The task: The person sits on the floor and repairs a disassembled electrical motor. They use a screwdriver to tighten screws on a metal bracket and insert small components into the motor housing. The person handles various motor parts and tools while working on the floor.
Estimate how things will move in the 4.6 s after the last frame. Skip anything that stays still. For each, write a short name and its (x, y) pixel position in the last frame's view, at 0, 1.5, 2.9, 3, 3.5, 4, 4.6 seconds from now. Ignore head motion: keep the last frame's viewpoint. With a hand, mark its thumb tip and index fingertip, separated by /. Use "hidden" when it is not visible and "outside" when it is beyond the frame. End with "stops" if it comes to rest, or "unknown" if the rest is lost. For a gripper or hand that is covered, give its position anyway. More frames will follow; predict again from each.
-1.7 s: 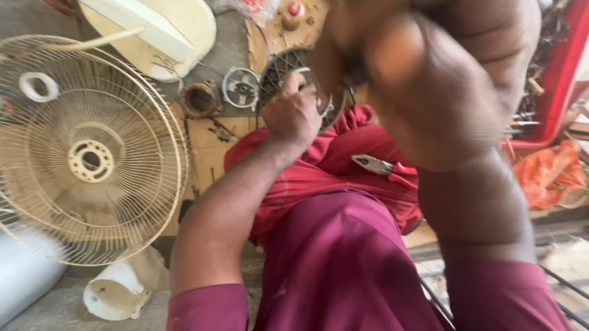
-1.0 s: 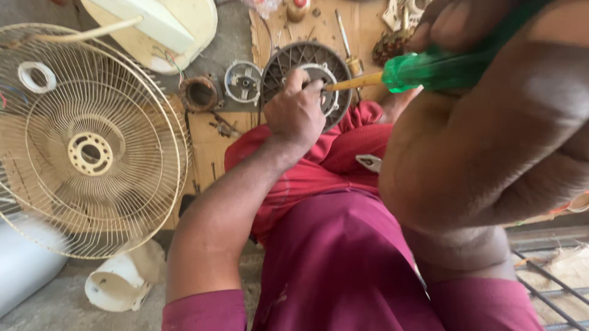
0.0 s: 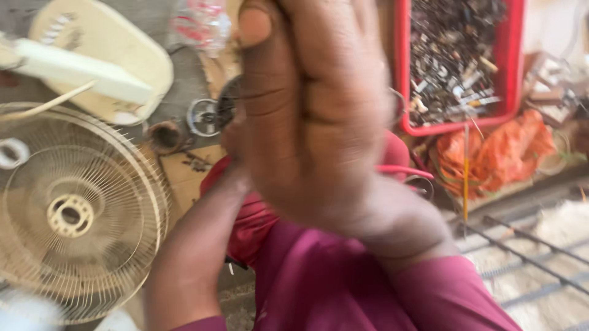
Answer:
green-handled screwdriver with yellow shaft: hidden hidden hidden hidden (267, 74) (268, 71) (309, 63)
round silver motor end bracket: hidden (284, 99) (288, 114) (288, 116) (277, 106) (283, 121) (277, 111)
left hand: (263, 120)/(261, 112) (263, 123)/(255, 118) (275, 115)/(262, 111) (276, 117)/(262, 111) (275, 112)/(271, 103) (276, 117)/(271, 111) (277, 119)/(273, 105)
right hand: (260, 77)/(256, 90) (235, 93)/(207, 98) (292, 56)/(247, 48) (264, 46)/(223, 62) (227, 38)/(204, 57) (239, 105)/(240, 74) (283, 90)/(285, 84)

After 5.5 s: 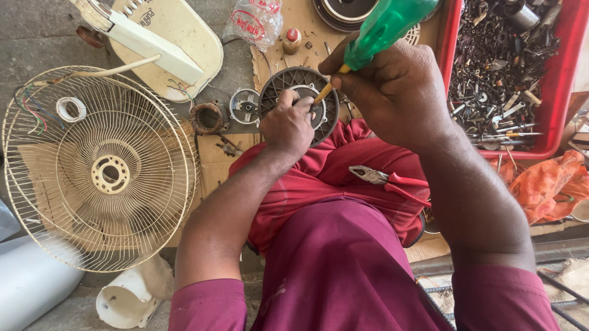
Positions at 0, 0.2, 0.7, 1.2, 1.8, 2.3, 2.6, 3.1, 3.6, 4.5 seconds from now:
green-handled screwdriver with yellow shaft: (361, 53) (364, 63) (369, 55) (360, 64) (365, 68) (356, 83) (396, 88) (480, 81) (489, 161) hidden
round silver motor end bracket: (313, 107) (313, 108) (314, 108) (313, 107) (314, 105) (306, 97) (303, 98) (305, 96) (300, 107) (300, 107)
left hand: (312, 113)/(313, 102) (313, 113)/(313, 101) (312, 113)/(311, 100) (312, 114)/(312, 100) (314, 114)/(311, 98) (315, 112)/(312, 101) (306, 108)/(308, 96) (311, 101)/(312, 95) (261, 106)/(261, 103) (283, 119)/(295, 123)
right hand: (337, 79)/(330, 68) (327, 91)/(330, 73) (329, 90)/(340, 62) (328, 92)/(337, 63) (324, 98)/(335, 77) (329, 105)/(335, 89) (352, 102)/(358, 90) (410, 87)/(428, 75) (473, 197)/(467, 178) (309, 153)/(306, 143)

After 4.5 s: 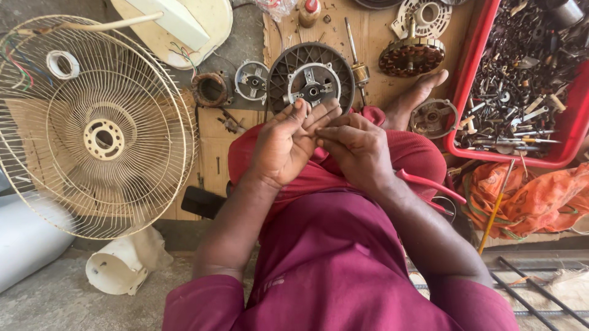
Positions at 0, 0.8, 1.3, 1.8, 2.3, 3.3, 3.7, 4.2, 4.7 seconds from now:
round silver motor end bracket: (314, 89) (317, 95) (329, 114) (330, 123) (332, 127) (334, 127) (335, 122) stops
left hand: (297, 101)/(310, 107) (295, 97)/(294, 101) (317, 104)/(320, 106) (323, 108)/(324, 112) (325, 121)/(327, 123) (327, 121)/(322, 130) (332, 120)/(331, 120) (336, 121)/(334, 118) (336, 123)/(334, 109)
right hand: (321, 142)/(319, 130) (337, 102)/(336, 96) (349, 95)/(344, 84) (336, 110)/(337, 104) (337, 116)/(340, 105) (361, 122)/(356, 108) (340, 121)/(335, 106) (345, 118)/(336, 108) (348, 115)/(352, 109)

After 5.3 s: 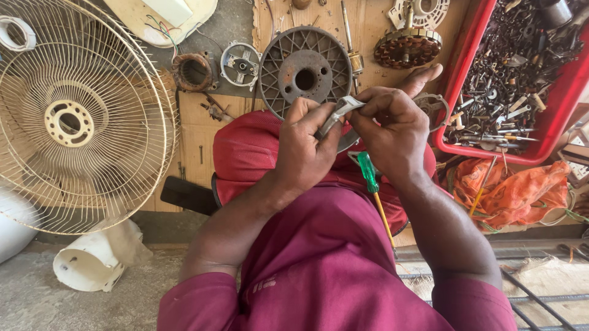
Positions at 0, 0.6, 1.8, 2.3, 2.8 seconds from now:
green-handled screwdriver with yellow shaft: (376, 194) (376, 194) (536, 151) (513, 60) (503, 57)
round silver motor end bracket: (341, 120) (337, 123) (325, 89) stops
left hand: (342, 120)/(342, 106) (331, 109)/(333, 115) (317, 73)/(309, 81) (316, 76)/(307, 87) (318, 76)/(308, 88)
right hand: (352, 115)/(366, 112) (343, 111)/(354, 106) (537, 132)/(539, 101) (582, 82)/(585, 62) (580, 72)/(577, 69)

